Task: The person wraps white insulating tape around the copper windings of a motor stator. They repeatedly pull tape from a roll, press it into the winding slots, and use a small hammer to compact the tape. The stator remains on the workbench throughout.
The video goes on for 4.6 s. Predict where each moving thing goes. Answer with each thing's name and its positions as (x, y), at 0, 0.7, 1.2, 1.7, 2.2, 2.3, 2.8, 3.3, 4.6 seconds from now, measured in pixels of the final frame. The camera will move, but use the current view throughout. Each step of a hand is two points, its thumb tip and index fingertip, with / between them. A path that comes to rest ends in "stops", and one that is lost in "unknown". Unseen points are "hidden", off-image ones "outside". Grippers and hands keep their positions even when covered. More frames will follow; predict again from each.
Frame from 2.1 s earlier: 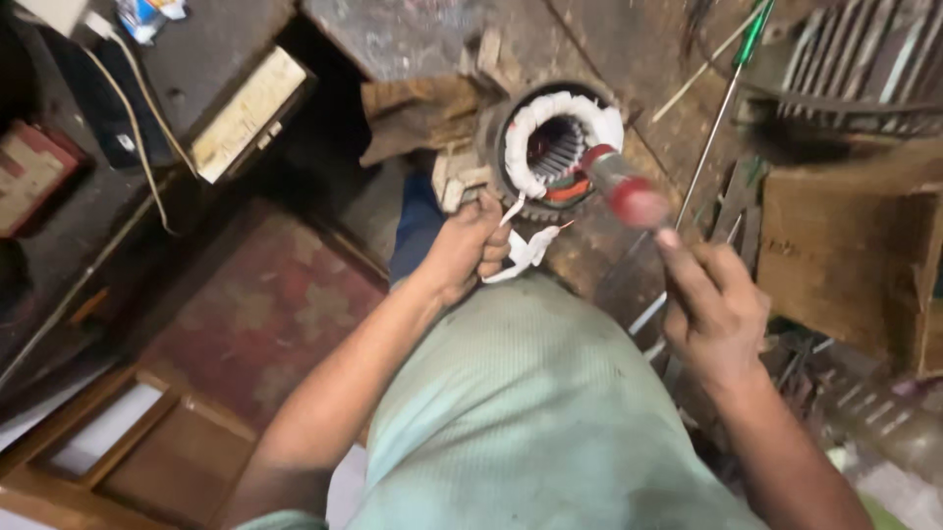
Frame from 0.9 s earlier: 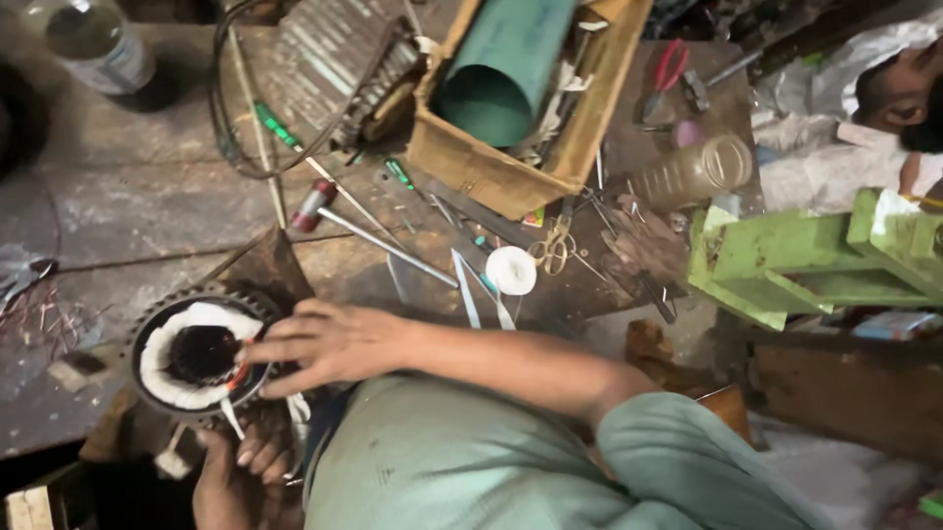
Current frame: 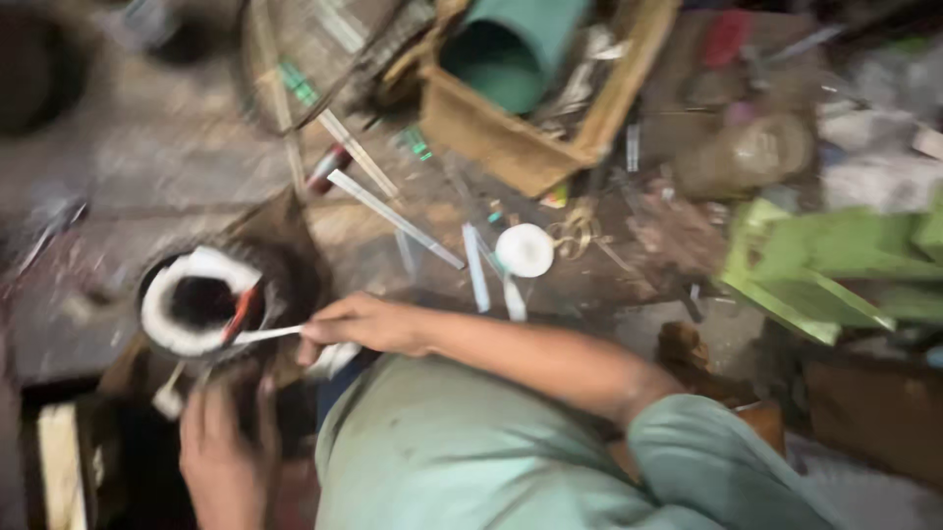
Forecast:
strip of white tape: (280, 334) (268, 389) (272, 388) (276, 376) (292, 334) (282, 327) (316, 353) (378, 284) (285, 347)
left hand: (272, 382)/(257, 365) (235, 411)/(225, 380) (214, 384)/(204, 358) (236, 388)/(213, 360) (225, 365)/(215, 336) (214, 364)/(205, 326) (226, 340)/(220, 333) (227, 335)/(219, 324) (241, 340)/(242, 315)
right hand: (288, 333)/(285, 361) (260, 367)/(233, 355) (264, 368)/(249, 358) (270, 356)/(271, 348) (284, 323)/(267, 315) (283, 314)/(272, 304) (366, 392)/(369, 374) (439, 267)/(449, 253) (273, 295)/(268, 283)

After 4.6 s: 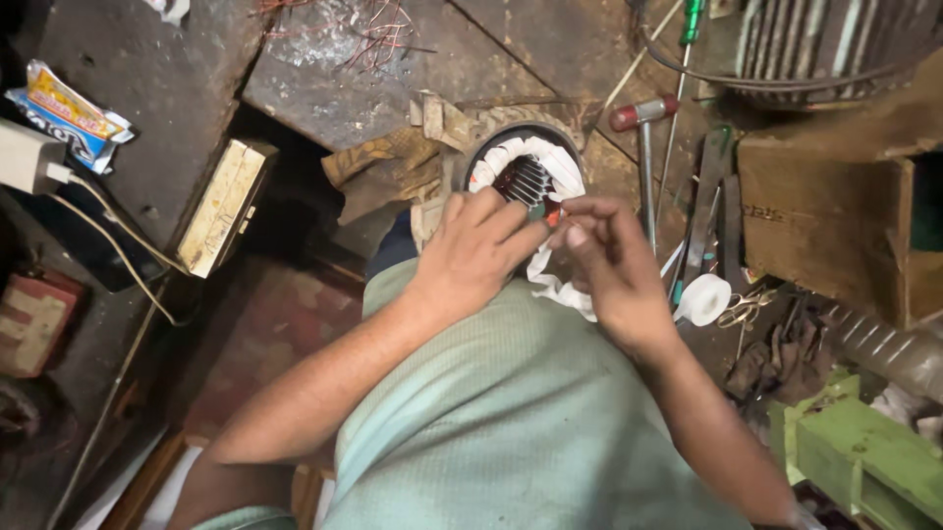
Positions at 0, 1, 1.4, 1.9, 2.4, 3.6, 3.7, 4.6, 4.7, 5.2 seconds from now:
motor stator: (522, 174) (514, 177) (510, 168) (525, 175) (530, 179) (531, 196) (531, 196) (529, 193) (528, 189) (520, 189)
strip of white tape: (553, 284) (561, 232) (546, 237) (501, 138) (485, 136) (560, 209) (579, 187) (544, 292) (543, 276) (560, 338)
thin copper wire needle: (567, 215) hidden hidden hidden (565, 271) hidden hidden hidden hidden (609, 374)
left hand: (524, 252)/(541, 231) (520, 260)/(529, 248) (520, 241)/(535, 220) (527, 230)/(534, 210) (533, 228)/(548, 199) (548, 232)/(559, 198) (552, 234)/(554, 211) (574, 246)/(551, 227) (575, 242)/(550, 228) (512, 280)/(523, 256)
right hand: (581, 236)/(575, 217) (589, 202)/(563, 182) (538, 212)/(518, 191) (549, 296)/(567, 288) (605, 351)/(621, 295) (560, 188)/(554, 166) (597, 177)/(593, 160) (513, 350)/(525, 332) (497, 345)/(515, 332) (574, 402)/(583, 387)

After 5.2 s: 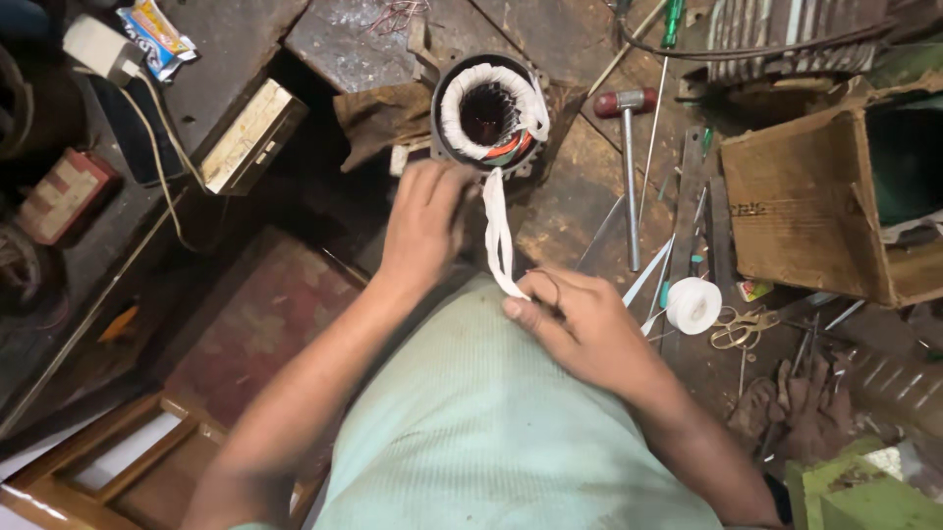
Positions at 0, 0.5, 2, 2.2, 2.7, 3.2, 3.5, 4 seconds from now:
strip of white tape: (498, 236) (517, 246) (479, 269) (470, 282) (434, 343) (422, 261) (494, 319) (493, 251)
thin copper wire needle: (545, 283) (511, 268) (486, 343) (450, 383) (368, 466) (414, 442) (513, 441) (562, 317)
left hand: (470, 199)/(478, 166) (422, 292)/(447, 274) (464, 307)/(461, 293) (443, 341)/(448, 330) (383, 409)/(394, 397) (421, 431)/(449, 393) (473, 296)/(495, 252) (488, 205)/(502, 179)
right hand: (505, 303)/(520, 299) (550, 288)/(535, 280) (508, 329)/(494, 299) (490, 366)/(482, 330) (410, 477)/(407, 462) (502, 467)/(510, 469) (612, 416)/(606, 407) (549, 251)/(578, 241)

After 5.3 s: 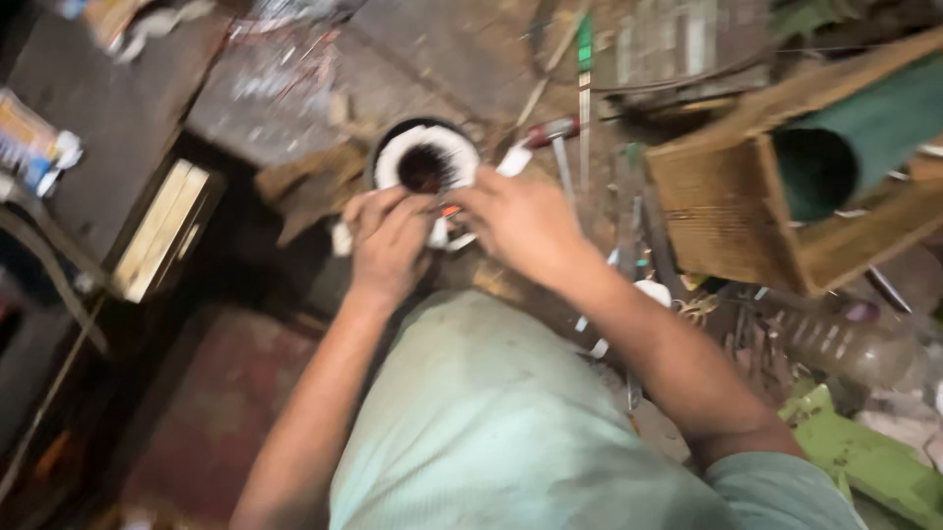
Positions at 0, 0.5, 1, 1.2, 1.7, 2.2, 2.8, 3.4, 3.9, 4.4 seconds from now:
motor stator: (424, 169) (405, 173) (412, 174) (390, 169) (387, 174) (389, 180) (388, 181) (416, 167) stops
strip of white tape: (460, 238) (456, 248) (461, 247) (431, 242) (440, 236) (444, 237) (434, 228) (455, 187) (454, 194) (439, 175)
thin copper wire needle: hidden hidden hidden hidden hidden (458, 196) (455, 183) (451, 170) (447, 184) hidden
left hand: (436, 223)/(439, 206) (381, 226)/(398, 202) (383, 213)/(397, 202) (362, 223)/(382, 193) (357, 235)/(381, 211) (356, 235)/(385, 214) (361, 237)/(374, 215) (414, 227)/(400, 235) (416, 221)/(393, 243) (416, 233)/(401, 241)
right hand: (464, 220)/(458, 200) (485, 242)/(485, 215) (473, 188)/(476, 172) (433, 203)/(431, 193) (451, 210)/(454, 189) (467, 192)/(467, 177) (448, 219)/(439, 179) (485, 182)/(472, 158) (480, 201)/(466, 175) (453, 162)/(438, 141)

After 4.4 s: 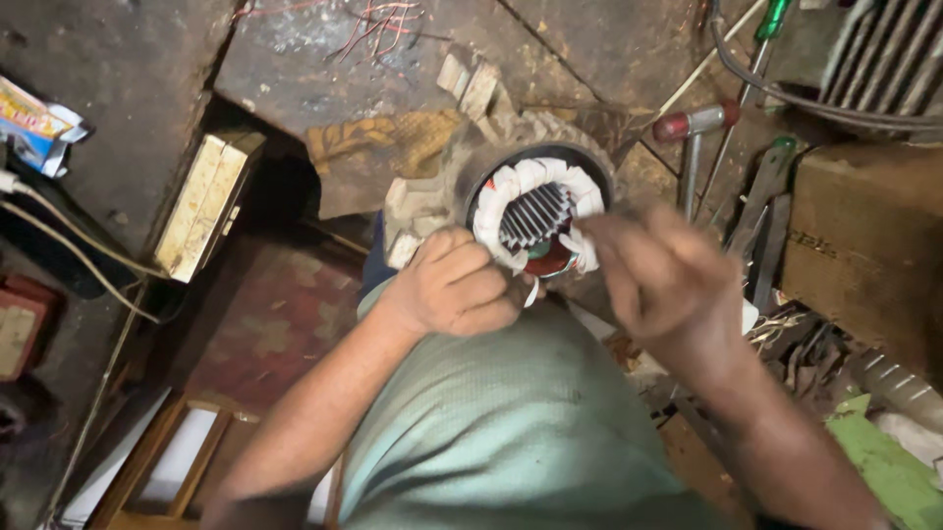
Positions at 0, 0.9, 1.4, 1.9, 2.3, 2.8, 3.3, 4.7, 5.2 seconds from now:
small red-headed hammer: (693, 150) (693, 150) (693, 150) (693, 150) (693, 150) (693, 150) (693, 150) (693, 150) (700, 169)
strip of white tape: (578, 250) (527, 288) (541, 296) (606, 272) (547, 357) (535, 361) (519, 384) (546, 362) (521, 286)
thin copper wire needle: hidden hidden hidden hidden hidden (529, 467) (490, 475) (512, 438) hidden
left hand: (520, 282)/(504, 299) (511, 276)/(528, 265) (534, 276)/(544, 259) (555, 281)/(541, 256) (546, 271)/(534, 243) (544, 269)/(546, 248) (604, 265)/(585, 244) (482, 275)/(504, 295) (464, 253)/(500, 276)
right hand: (595, 228)/(587, 210) (543, 236)/(535, 220) (541, 325)/(557, 306) (555, 324)/(565, 324) (532, 367)/(536, 359) (525, 415)/(520, 401) (490, 443)/(506, 430) (513, 446)/(508, 443) (713, 227)/(758, 176)

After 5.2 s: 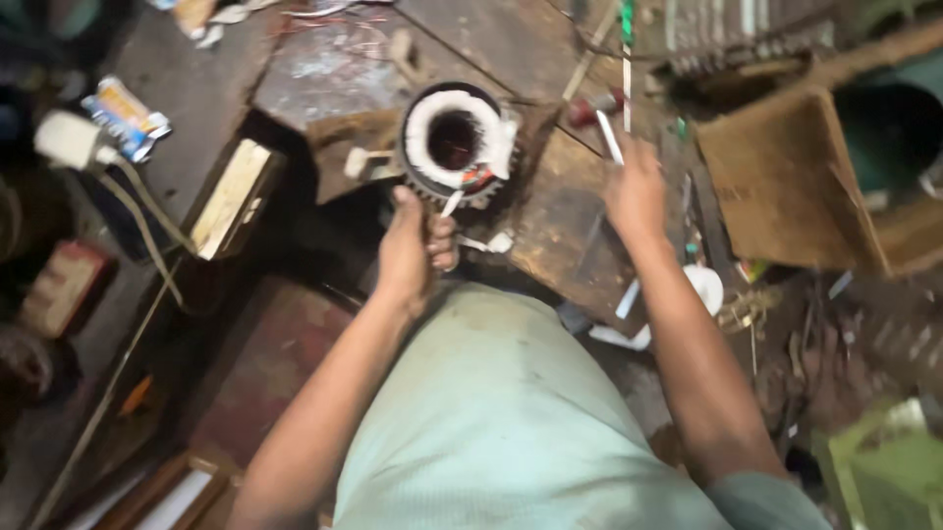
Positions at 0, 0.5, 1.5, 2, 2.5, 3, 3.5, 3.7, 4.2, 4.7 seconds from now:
small red-headed hammer: (611, 141) (536, 209) (530, 178) (595, 157) (589, 181) stops
motor stator: (454, 140) (459, 137) (481, 161) (459, 136) stops
strip of white tape: (454, 206) (453, 207) (459, 233) (417, 184) (471, 223) (460, 256) (438, 242) (427, 246) (437, 240) (472, 213)
left hand: (401, 171)/(436, 199) (436, 189)/(440, 198) (438, 216)/(442, 234) (402, 140)/(413, 179) (474, 282)/(478, 267) (434, 240)/(437, 218) (421, 216)/(431, 192) (401, 230)/(415, 211) (411, 218)/(423, 200) (409, 168)/(416, 140)
right hand: (600, 142)/(611, 86) (558, 234)/(513, 192) (552, 207)/(531, 176) (595, 173)/(589, 134) (469, 234)/(448, 238) (452, 276)/(459, 257) (448, 223)/(452, 207) (443, 232)/(437, 201) (447, 238)/(450, 223) (471, 204)/(479, 191)

